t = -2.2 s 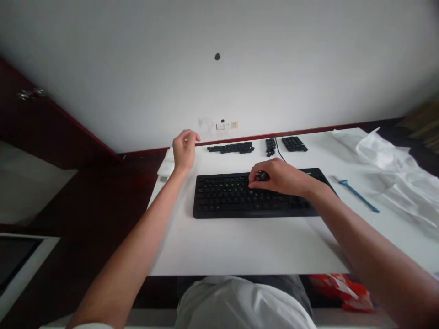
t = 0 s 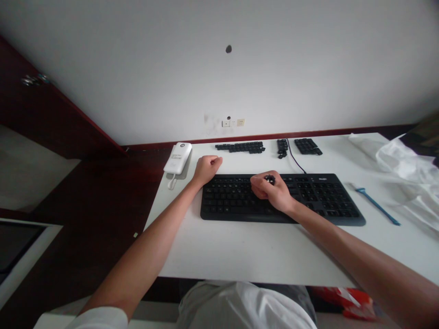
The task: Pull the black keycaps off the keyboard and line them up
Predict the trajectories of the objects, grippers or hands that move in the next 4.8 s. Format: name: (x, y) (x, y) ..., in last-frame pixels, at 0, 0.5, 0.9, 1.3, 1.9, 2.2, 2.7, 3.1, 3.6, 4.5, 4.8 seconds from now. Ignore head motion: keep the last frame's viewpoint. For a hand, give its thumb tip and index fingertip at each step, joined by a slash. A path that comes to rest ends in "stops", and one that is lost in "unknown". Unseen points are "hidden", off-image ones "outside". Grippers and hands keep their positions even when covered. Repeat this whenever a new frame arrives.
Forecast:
handful of black keycaps: (270, 180) (271, 180) (271, 179) (269, 184) (270, 184) (270, 185) (269, 186) (268, 186) (267, 186) (285, 171) (279, 161)
right hand: (250, 177)/(267, 193) (250, 177)/(268, 194) (253, 180)/(269, 194) (261, 173)/(270, 192) (262, 174)/(271, 192) (263, 175)/(273, 192) (262, 176)/(272, 192) (261, 176)/(270, 192) (260, 178)/(268, 194) (278, 160)/(286, 178) (263, 160)/(264, 164)

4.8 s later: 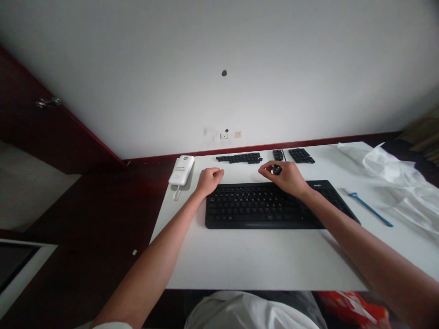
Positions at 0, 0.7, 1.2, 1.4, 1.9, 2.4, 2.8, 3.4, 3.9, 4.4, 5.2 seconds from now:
handful of black keycaps: (276, 170) (259, 162) (263, 167) (262, 166) (271, 164) (280, 193) (276, 197) (273, 197) (278, 193) (298, 176) (276, 186)
black keycap: hidden (253, 161) (255, 170) (255, 171) (258, 172) (269, 201) (268, 203) (268, 203) (268, 200) hidden hidden
right hand: (261, 170)/(262, 173) (255, 165)/(251, 162) (258, 170)/(256, 170) (258, 171)/(256, 170) (260, 172)/(259, 171) (270, 201)/(267, 198) (271, 203)/(268, 201) (272, 202)/(270, 201) (268, 201)/(272, 199) (275, 170)/(291, 187) (256, 181)/(271, 199)

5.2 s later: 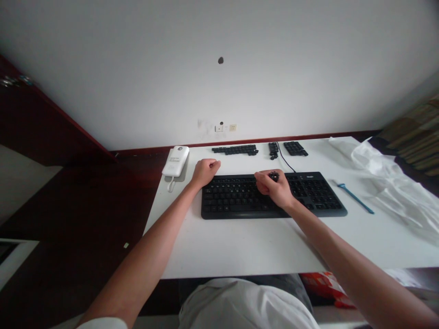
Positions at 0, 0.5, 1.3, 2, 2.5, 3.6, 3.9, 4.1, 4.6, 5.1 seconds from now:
handful of black keycaps: (274, 176) (275, 178) (277, 178) (276, 180) (289, 173) (281, 179) (284, 175) (276, 178) stops
right hand: (255, 172)/(268, 189) (256, 174)/(268, 191) (258, 175)/(271, 192) (258, 175)/(271, 191) (268, 170)/(283, 185) (271, 169)/(281, 179) (264, 172)/(276, 183) (257, 175)/(269, 187) stops

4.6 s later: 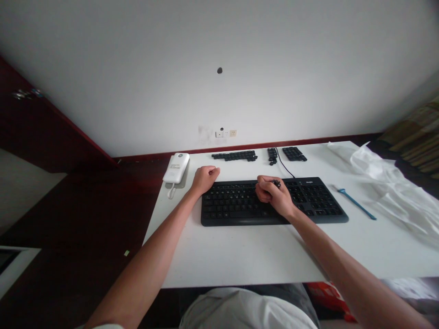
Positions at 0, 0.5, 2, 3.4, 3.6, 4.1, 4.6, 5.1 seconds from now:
handful of black keycaps: (277, 184) (276, 182) (258, 151) (253, 153) (251, 155) (246, 160) (246, 160) (268, 168)
black keycap: hidden hidden (250, 160) (250, 160) (248, 163) (244, 166) (243, 166) (255, 179)
right hand: (256, 181)/(269, 193) (257, 179)/(268, 191) (259, 158)/(252, 158) (251, 160)/(254, 159) (247, 165)/(252, 161) (248, 168)/(243, 166) (246, 168)/(244, 165) (258, 181)/(256, 179)

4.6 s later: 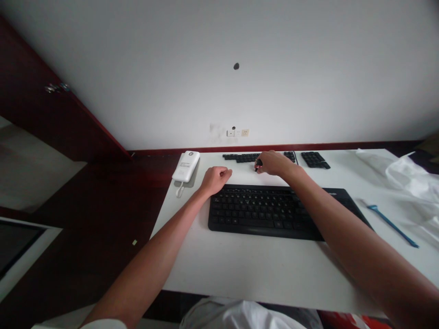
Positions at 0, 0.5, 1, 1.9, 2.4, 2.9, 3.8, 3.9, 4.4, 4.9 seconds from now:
handful of black keycaps: (259, 163) (286, 174) (299, 197) (296, 202) (296, 202) (306, 188) (319, 183) (318, 186) (306, 194) (303, 194)
black keycap: (257, 170) (272, 187) (291, 208) (288, 208) (288, 208) hidden hidden hidden hidden hidden
right hand: (260, 171)/(257, 167) (273, 188)/(270, 185) (288, 210)/(283, 206) (286, 212)/(281, 208) (286, 212)/(280, 208) (288, 196)/(283, 192) (294, 181)/(314, 199) (292, 181)/(311, 200) (283, 189)/(298, 208) (281, 189)/(295, 209)

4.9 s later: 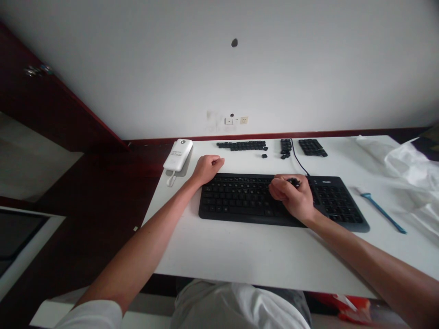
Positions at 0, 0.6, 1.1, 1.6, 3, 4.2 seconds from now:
handful of black keycaps: (294, 183) (297, 183) (301, 179) (300, 182) (299, 178) (270, 183)
right hand: (272, 178)/(285, 198) (273, 177)/(288, 197) (277, 174)/(293, 193) (276, 177)/(290, 196) (279, 180)/(293, 194) (263, 192)/(265, 191)

